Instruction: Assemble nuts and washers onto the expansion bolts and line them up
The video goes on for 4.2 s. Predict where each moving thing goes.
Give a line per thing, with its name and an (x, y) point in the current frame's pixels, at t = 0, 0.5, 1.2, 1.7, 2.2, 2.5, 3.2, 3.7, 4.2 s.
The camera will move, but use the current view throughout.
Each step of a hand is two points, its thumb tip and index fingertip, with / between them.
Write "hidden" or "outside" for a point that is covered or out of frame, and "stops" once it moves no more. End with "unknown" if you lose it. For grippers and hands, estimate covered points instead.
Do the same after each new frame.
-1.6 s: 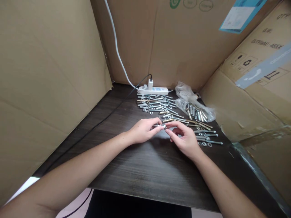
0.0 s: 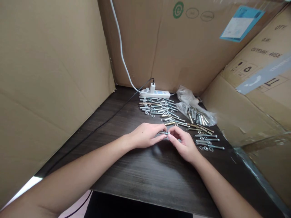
right hand: (168, 136)/(169, 138) (169, 135)/(168, 137) (167, 134)/(169, 144) (167, 135)/(169, 145) (166, 136)/(169, 144) (168, 134)/(168, 146) (167, 134)/(170, 146) (167, 134)/(169, 145) (166, 136)/(169, 144)

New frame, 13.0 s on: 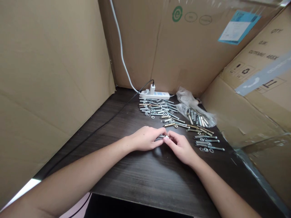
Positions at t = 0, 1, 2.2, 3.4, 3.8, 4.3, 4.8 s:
silver expansion bolt with sleeve: (161, 137) (164, 137) (164, 137) (163, 137) (163, 136) (163, 136) (168, 133)
silver hex nut: (166, 137) (168, 138) (167, 138) (167, 137) (166, 137) (167, 136) (173, 132)
right hand: (164, 138)/(168, 144) (168, 133)/(172, 150) (167, 133)/(171, 146) (167, 133)/(171, 145) (166, 135)/(169, 143) (166, 135)/(171, 145) (172, 131)/(173, 137)

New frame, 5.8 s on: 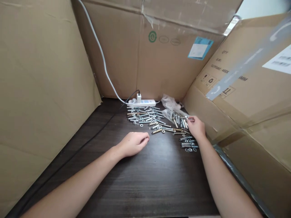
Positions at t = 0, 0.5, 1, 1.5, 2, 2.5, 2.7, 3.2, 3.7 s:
long silver bolt: (193, 147) (193, 147) (193, 147) (200, 149) (190, 150) (163, 153) (153, 152) (150, 144) (167, 134)
silver expansion sleeve: (185, 146) (185, 146) (185, 146) (185, 146) (181, 148) (156, 145) (148, 144) (143, 141) (143, 138)
thin spring washer: (187, 150) (187, 150) (187, 150) (187, 150) (187, 153) (165, 158) (147, 155) stops
silver hex nut: (191, 150) (191, 150) (191, 150) (191, 150) (191, 153) (168, 159) (151, 157) stops
flat silver washer: (195, 150) (195, 150) (195, 150) (195, 150) (195, 153) hidden hidden hidden (157, 147)
left hand: (148, 140)/(147, 144) (147, 139)/(147, 143) (147, 139)/(146, 142) (148, 140)/(147, 144) (150, 142)/(148, 145) (148, 144)/(152, 136) (147, 143)/(148, 140) (144, 142)/(144, 141) (143, 139)/(145, 138)
right hand: (188, 121)/(188, 120) (193, 122)/(191, 121) (190, 130)/(193, 133) (204, 151)/(199, 147) (196, 151)/(192, 148) (173, 153)/(169, 150) (162, 149)/(159, 148) (156, 141)/(155, 141) (173, 130)/(172, 129)

